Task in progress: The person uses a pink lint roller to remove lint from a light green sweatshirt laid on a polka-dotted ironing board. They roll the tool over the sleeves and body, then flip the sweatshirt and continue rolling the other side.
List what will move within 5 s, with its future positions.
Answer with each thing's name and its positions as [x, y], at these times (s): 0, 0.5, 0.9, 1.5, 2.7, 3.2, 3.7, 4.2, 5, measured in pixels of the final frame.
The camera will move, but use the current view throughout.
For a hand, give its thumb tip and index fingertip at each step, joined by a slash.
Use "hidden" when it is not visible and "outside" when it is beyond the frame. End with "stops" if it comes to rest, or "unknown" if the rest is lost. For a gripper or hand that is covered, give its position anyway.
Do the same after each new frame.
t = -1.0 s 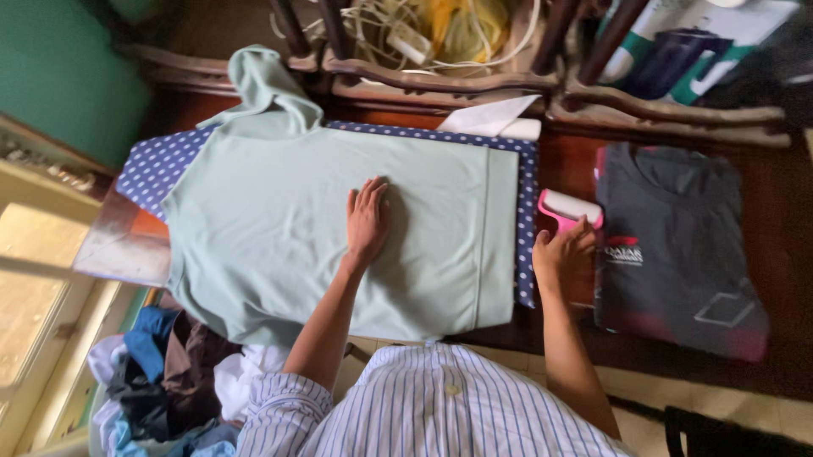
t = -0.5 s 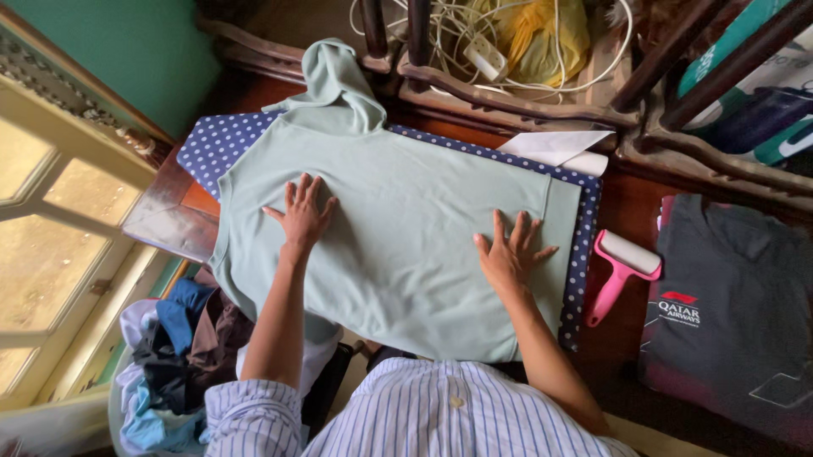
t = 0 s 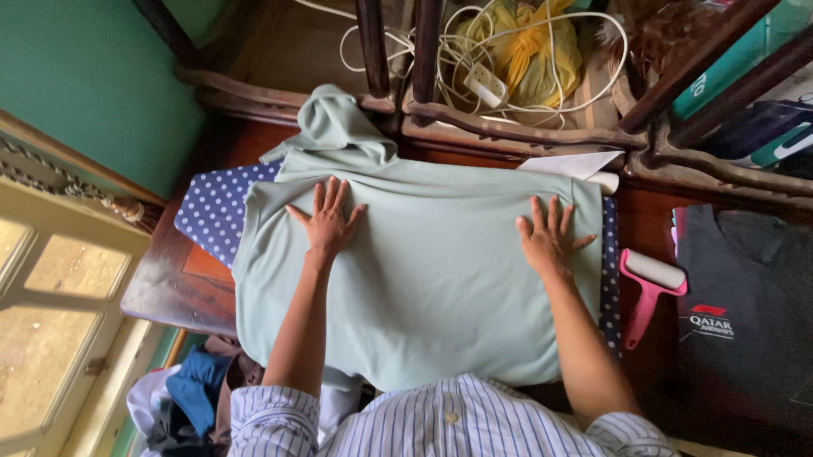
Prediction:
light green sweatshirt: [413, 267] [406, 241] [410, 248] [397, 236] [419, 245] stops
pink lint roller: [649, 287] [649, 287] [649, 287] [649, 287] [668, 258] [486, 209] [347, 163] [325, 157] [281, 186]
left hand: [363, 208]/[343, 181] [374, 156]/[357, 135] [403, 187]/[395, 163] [438, 227]/[434, 198] [550, 315]/[562, 302] [357, 255]/[355, 237] [251, 241]/[243, 224] [230, 244]/[220, 226] [224, 246]/[205, 226]
right hand: [521, 219]/[536, 200] [541, 203]/[559, 183] [551, 210]/[567, 189] [583, 276]/[593, 279] [674, 305]/[704, 283] [508, 221]/[513, 214] [349, 163]/[353, 160] [330, 157]/[334, 153] [280, 191]/[287, 183]

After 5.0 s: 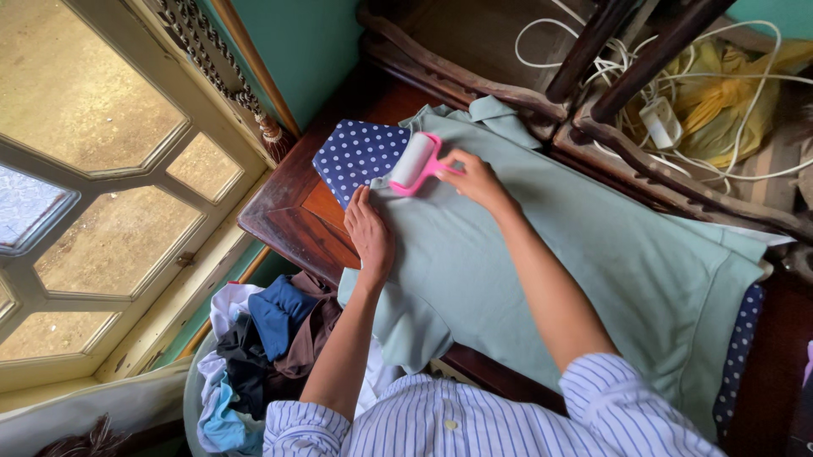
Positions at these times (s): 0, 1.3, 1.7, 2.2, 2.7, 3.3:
pink lint roller: [424, 165] [554, 268] [641, 295] [621, 271] [687, 300] outside
left hand: [372, 211]/[364, 187] [430, 227]/[443, 211] [474, 244]/[474, 220] [530, 268]/[531, 241] [589, 289]/[587, 260] [589, 293]/[587, 264]
right hand: [438, 175]/[445, 169] [576, 276]/[576, 272] [665, 308]/[665, 301] [644, 282]/[643, 273] [708, 310]/[707, 303] outside

